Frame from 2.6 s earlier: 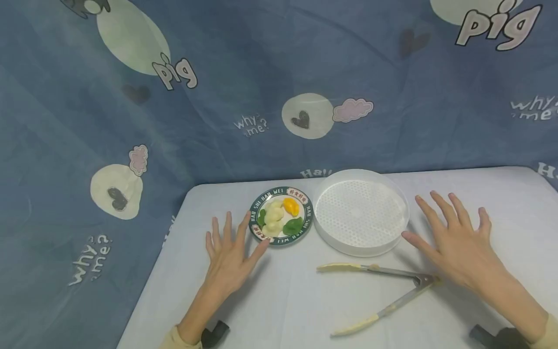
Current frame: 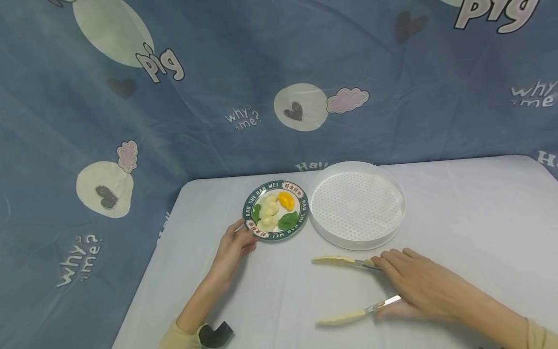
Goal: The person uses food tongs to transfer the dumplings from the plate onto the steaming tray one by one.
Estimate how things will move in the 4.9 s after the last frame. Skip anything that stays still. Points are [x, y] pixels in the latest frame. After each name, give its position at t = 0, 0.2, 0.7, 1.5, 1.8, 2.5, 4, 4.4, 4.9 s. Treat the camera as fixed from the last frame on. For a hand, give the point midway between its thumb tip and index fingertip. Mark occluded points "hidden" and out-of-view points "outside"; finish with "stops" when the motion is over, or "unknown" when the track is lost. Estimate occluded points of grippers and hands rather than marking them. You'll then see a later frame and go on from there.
metal tongs with cream tips: [371, 309] [366, 306] [348, 300] [325, 289] [319, 283] [302, 257] [299, 233] stops
right hand: [364, 285] [361, 282] [346, 277] [324, 265] [319, 261] [310, 249] [309, 232] stops

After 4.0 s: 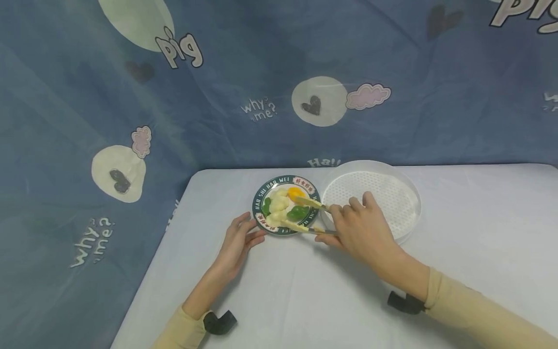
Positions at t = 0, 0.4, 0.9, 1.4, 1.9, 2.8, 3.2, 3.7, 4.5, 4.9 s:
metal tongs with cream tips: [311, 230] [311, 233] [312, 231] [312, 230] [313, 232] [334, 219] [353, 214] stops
green dumpling: [297, 213] [294, 216] [295, 215] [294, 215] [295, 218] [313, 199] [333, 195] [335, 202] stops
right hand: [322, 230] [320, 234] [320, 233] [322, 232] [322, 235] [344, 224] [361, 218] stops

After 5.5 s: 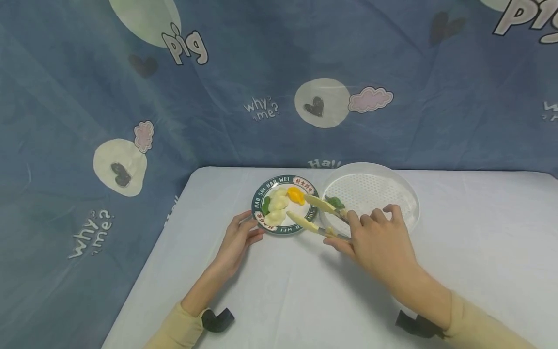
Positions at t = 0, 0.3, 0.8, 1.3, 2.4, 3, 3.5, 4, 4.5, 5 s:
metal tongs with cream tips: [322, 231] [308, 237] [298, 236] [299, 234] [304, 234] [311, 233] [319, 229] [335, 217] [353, 201] [363, 204]
white dumpling: [275, 217] [275, 217] [275, 217] [278, 215] [281, 219] [286, 215] [292, 210] [307, 197] [329, 182] [338, 184]
right hand: [333, 232] [320, 239] [306, 234] [306, 236] [307, 229] [318, 235] [327, 234] [341, 220] [359, 207] [370, 211]

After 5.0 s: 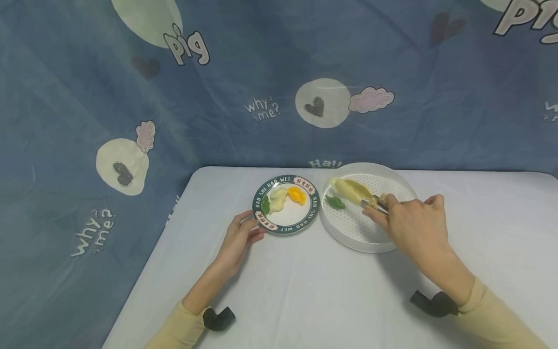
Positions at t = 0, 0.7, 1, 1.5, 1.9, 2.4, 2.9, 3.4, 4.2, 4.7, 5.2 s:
metal tongs with cream tips: [364, 204] [362, 207] [363, 208] [367, 206] [357, 205] [334, 213] [314, 219] [298, 222] [292, 226] stops
right hand: [371, 211] [368, 214] [369, 214] [376, 212] [363, 209] [342, 214] [323, 221] [308, 224] [301, 224] stops

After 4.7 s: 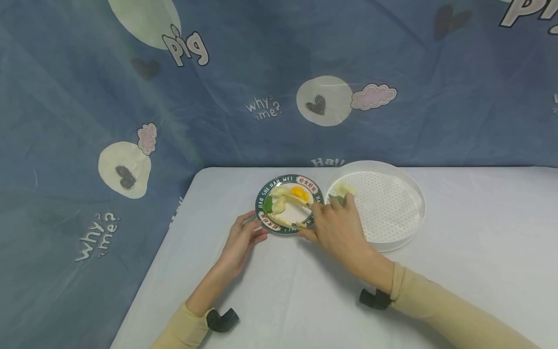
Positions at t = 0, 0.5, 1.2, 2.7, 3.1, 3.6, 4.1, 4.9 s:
metal tongs with cream tips: [295, 226] [295, 226] [304, 226] [367, 194] [374, 193] [374, 194] [374, 195] [330, 206]
white dumpling: [278, 206] [279, 206] [285, 204] [346, 173] [357, 173] [359, 176] stops
right hand: [302, 226] [302, 227] [312, 225] [373, 199] [383, 203] [387, 206] [386, 206] [340, 206]

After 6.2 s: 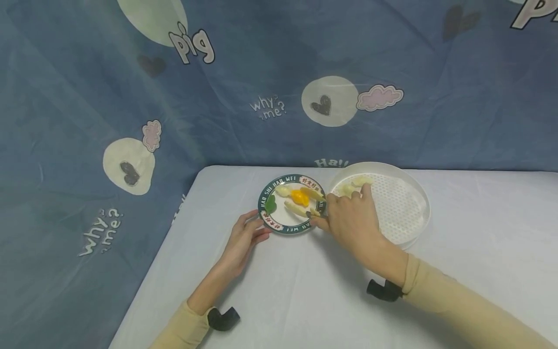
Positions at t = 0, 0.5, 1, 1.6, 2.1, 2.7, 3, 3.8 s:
metal tongs with cream tips: [309, 214] [309, 215] [312, 213] [325, 208] [361, 204] [382, 213] [385, 212] [375, 210]
yellow dumpling: [300, 198] [297, 201] [297, 199] [306, 191] [340, 184] [363, 190] [364, 190] [362, 196]
right hand: [315, 216] [316, 217] [317, 219] [332, 214] [367, 206] [388, 213] [391, 214] [386, 214]

